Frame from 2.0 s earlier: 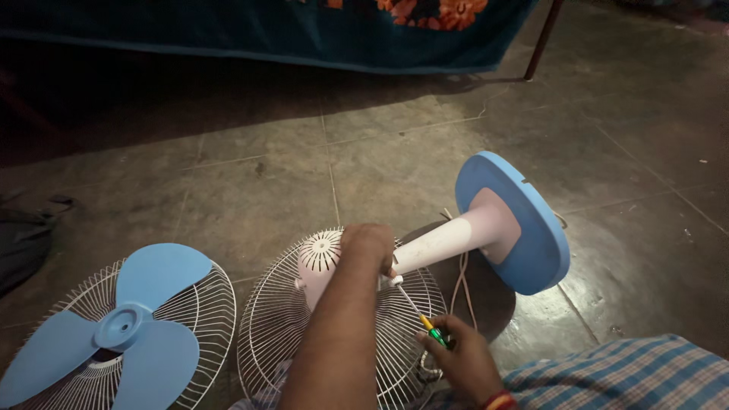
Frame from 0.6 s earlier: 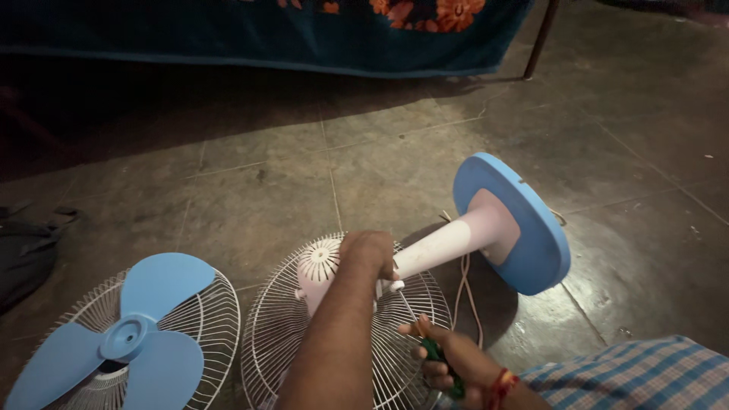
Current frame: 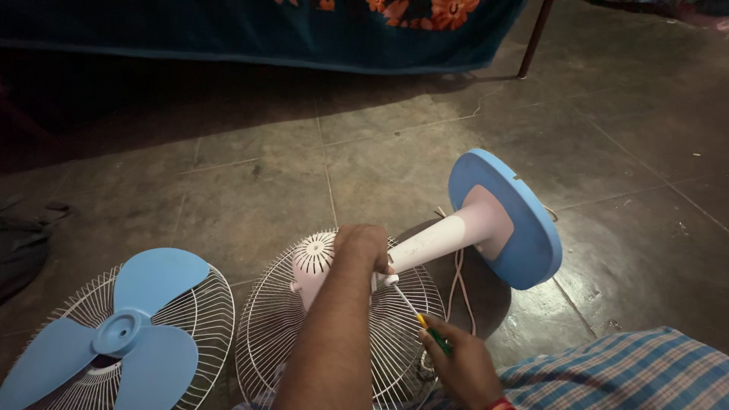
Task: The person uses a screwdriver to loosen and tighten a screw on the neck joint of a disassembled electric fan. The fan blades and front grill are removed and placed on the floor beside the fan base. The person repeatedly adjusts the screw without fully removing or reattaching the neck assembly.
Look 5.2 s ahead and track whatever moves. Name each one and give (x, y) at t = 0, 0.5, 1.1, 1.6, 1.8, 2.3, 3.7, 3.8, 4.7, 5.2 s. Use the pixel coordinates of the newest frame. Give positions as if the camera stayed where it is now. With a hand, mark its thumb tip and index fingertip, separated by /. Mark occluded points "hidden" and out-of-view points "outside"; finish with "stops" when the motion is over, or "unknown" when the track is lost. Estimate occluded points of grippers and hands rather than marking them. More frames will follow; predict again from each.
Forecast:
right hand: (424, 333)/(428, 318) (426, 334)/(427, 313) (426, 337)/(428, 318) (432, 323)/(417, 334) (410, 340)/(414, 336) (428, 322)/(409, 324) (425, 330)/(430, 317) (419, 322)/(423, 308) (429, 334)/(435, 320) (429, 337)/(435, 321)

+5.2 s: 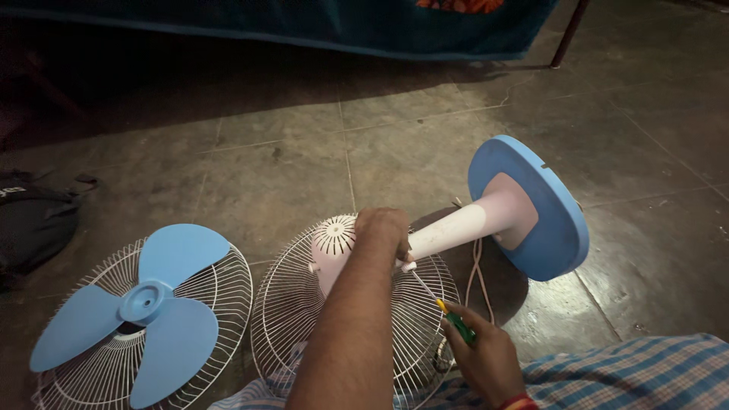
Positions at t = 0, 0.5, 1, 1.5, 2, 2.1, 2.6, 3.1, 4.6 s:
right hand: (443, 323)/(449, 308) (444, 322)/(447, 301) (450, 308)/(442, 317) (431, 314)/(434, 305) (425, 313)/(432, 304) (441, 317)/(448, 304) (449, 303)/(430, 309) (446, 318)/(453, 307) (425, 321)/(437, 309)

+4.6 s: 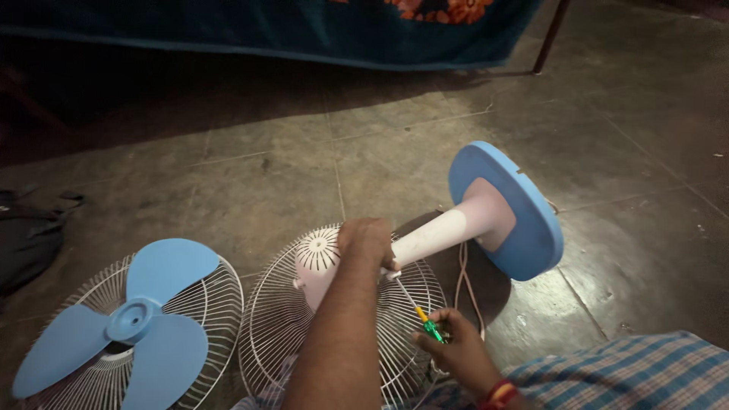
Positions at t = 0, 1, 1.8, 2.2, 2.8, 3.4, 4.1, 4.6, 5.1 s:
right hand: (416, 333)/(427, 321) (426, 335)/(435, 321) (428, 330)/(440, 318) (429, 318)/(413, 331) (427, 328)/(429, 306) (429, 325)/(436, 310) (433, 327)/(434, 308) (430, 326)/(437, 316) (439, 313)/(426, 329)

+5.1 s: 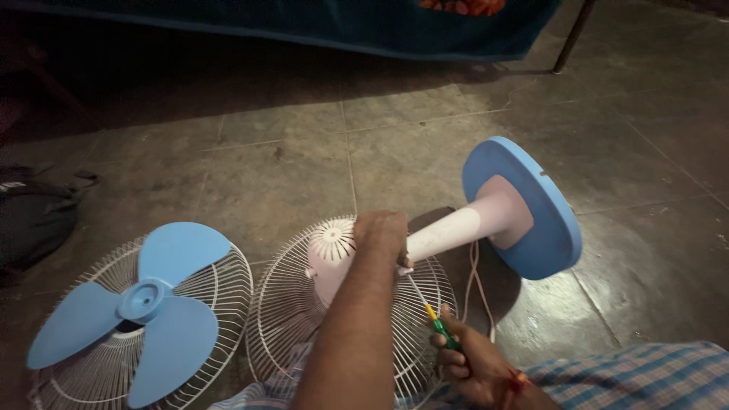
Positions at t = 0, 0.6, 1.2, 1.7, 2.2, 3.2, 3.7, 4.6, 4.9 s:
left hand: (407, 268)/(393, 240) (406, 265)/(393, 239) (403, 266)/(392, 239) (405, 267)/(395, 240) (399, 253)/(393, 234) (409, 268)/(393, 242) (408, 269)/(394, 239) (411, 269)/(395, 238) (404, 249)/(394, 227)
right hand: (448, 310)/(434, 325) (433, 317)/(430, 313) (441, 324)/(446, 312) (445, 305)/(428, 322) (446, 315)/(455, 309) (438, 320)/(445, 309) (427, 322)/(432, 313) (446, 307)/(435, 325) (434, 321)/(448, 311)

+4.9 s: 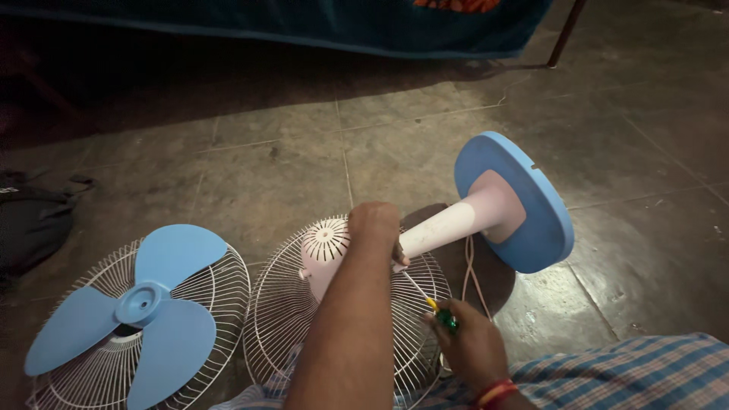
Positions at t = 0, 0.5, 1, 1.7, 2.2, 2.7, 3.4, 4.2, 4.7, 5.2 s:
left hand: (395, 246)/(385, 224) (398, 262)/(382, 238) stops
right hand: (425, 317)/(439, 308) (431, 304)/(420, 313) (421, 316)/(432, 305) (430, 309)/(416, 312) (430, 307)/(429, 309) (428, 305)/(432, 306) (433, 305)/(435, 301) (422, 305)/(424, 298) (427, 301)/(429, 291) (422, 303)/(423, 296)

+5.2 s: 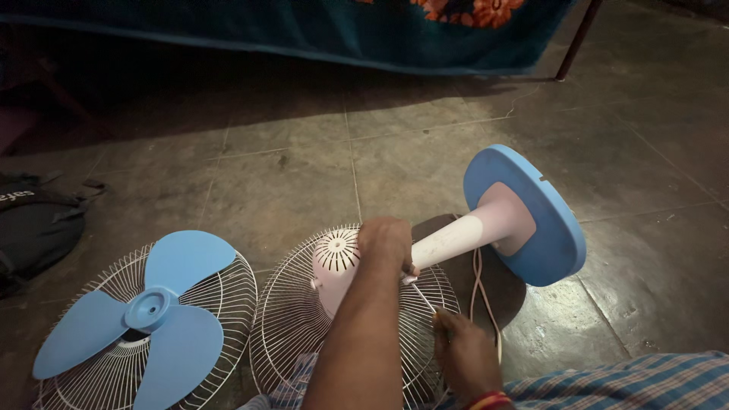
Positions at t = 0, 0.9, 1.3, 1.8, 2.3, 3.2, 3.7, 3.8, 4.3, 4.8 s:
green and yellow screwdriver: (436, 314) (438, 325) (437, 315) (443, 326) (433, 311) (438, 328) (471, 235) (458, 207) (447, 207) (443, 218)
left hand: (414, 278)/(397, 253) (413, 280)/(398, 251) (416, 277)/(399, 250) (415, 277)/(398, 252) (412, 277)/(398, 250) (412, 280)/(399, 256) (357, 207)/(330, 195) (359, 228)/(313, 211) (375, 269)/(346, 209) (367, 281)/(351, 210)
right hand: (436, 320)/(437, 312) (440, 317)/(425, 326) (431, 311)/(432, 321) (439, 307)/(424, 322) (432, 310)/(435, 313) (432, 307)/(425, 325) (446, 264)/(470, 245) (445, 249)/(455, 210) (442, 269)/(429, 247) (430, 281)/(431, 237)

